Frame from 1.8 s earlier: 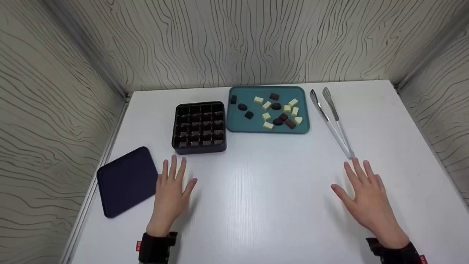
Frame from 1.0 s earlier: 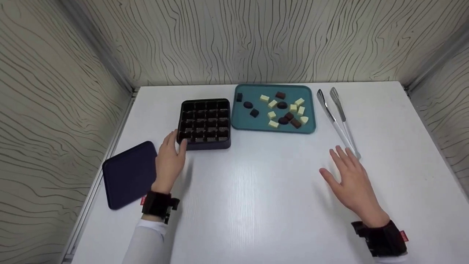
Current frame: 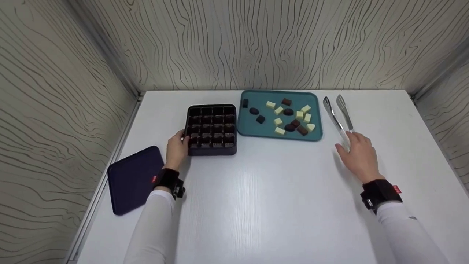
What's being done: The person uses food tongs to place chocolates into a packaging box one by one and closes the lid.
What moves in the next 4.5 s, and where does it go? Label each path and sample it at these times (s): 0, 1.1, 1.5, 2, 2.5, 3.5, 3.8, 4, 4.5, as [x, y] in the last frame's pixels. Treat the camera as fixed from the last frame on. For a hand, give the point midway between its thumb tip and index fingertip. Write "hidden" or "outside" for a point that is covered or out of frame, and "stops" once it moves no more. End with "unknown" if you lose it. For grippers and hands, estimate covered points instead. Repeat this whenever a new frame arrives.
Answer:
dark compartmented chocolate box: [211, 129] [211, 148] [224, 164] [256, 177] [271, 176] [275, 177] stops
metal food tongs: [346, 128] [349, 133] [347, 146] [344, 152] [342, 137] [336, 129] [331, 126] [332, 127] [315, 137]
brown rectangular chocolate: [302, 131] [302, 131] [302, 131] [302, 131] [302, 131] [302, 131] [301, 130] [300, 130] [276, 142]
left hand: [193, 140] [190, 158] [202, 174] [231, 187] [246, 184] stops
right hand: [347, 146] [359, 150] [359, 164] [364, 172] [363, 155] [352, 141] [350, 137] [352, 139] [338, 149]

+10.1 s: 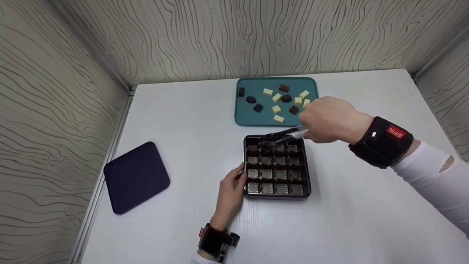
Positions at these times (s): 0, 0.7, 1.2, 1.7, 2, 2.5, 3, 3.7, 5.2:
metal food tongs: [295, 134] [294, 131] [323, 114] [332, 109] [327, 108] [322, 108] [321, 109] [326, 117] [312, 129]
brown square chocolate: [294, 110] [294, 110] [294, 110] [294, 110] [294, 110] [294, 110] [293, 111] [288, 122] [280, 142]
right hand: [318, 140] [316, 137] [345, 126] [352, 121] [346, 120] [341, 118] [341, 119] [348, 129] [336, 135]

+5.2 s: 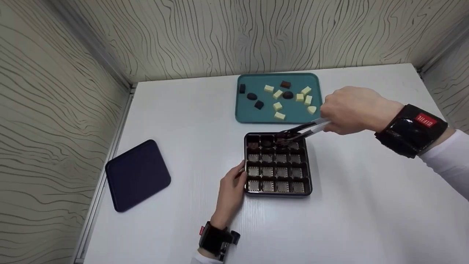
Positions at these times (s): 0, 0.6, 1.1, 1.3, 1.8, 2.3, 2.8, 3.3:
metal food tongs: [314, 127] [320, 119] [335, 96] [330, 93] [320, 91] [317, 96] [312, 93] [304, 91]
right hand: [338, 133] [341, 128] [359, 110] [352, 106] [340, 105] [336, 106] [333, 100] [328, 93]

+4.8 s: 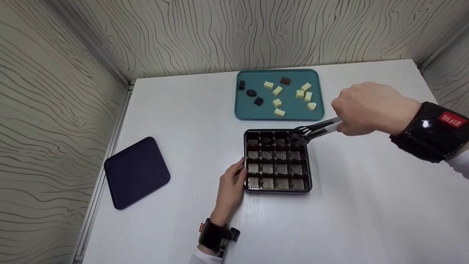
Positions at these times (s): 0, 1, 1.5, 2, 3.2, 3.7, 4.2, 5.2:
metal food tongs: hidden [308, 129] [335, 105] [350, 96] [338, 105] [335, 107] [304, 137] [318, 110]
white heart-shaped chocolate: [311, 106] [311, 106] [311, 106] [311, 106] [309, 107] [297, 109] [265, 139] [253, 154]

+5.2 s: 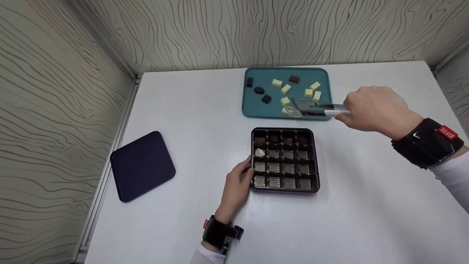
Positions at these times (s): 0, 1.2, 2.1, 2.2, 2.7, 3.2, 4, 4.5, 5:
metal food tongs: [328, 110] [320, 109] [324, 127] [324, 132] [311, 140] [309, 138] [311, 134] [332, 105] [320, 104]
white rectangular chocolate: [287, 111] [287, 110] [281, 130] [279, 137] [275, 147] [276, 148] [274, 154] stops
right hand: [355, 123] [342, 121] [350, 139] [349, 144] [339, 149] [335, 146] [338, 142] [358, 120] [343, 118]

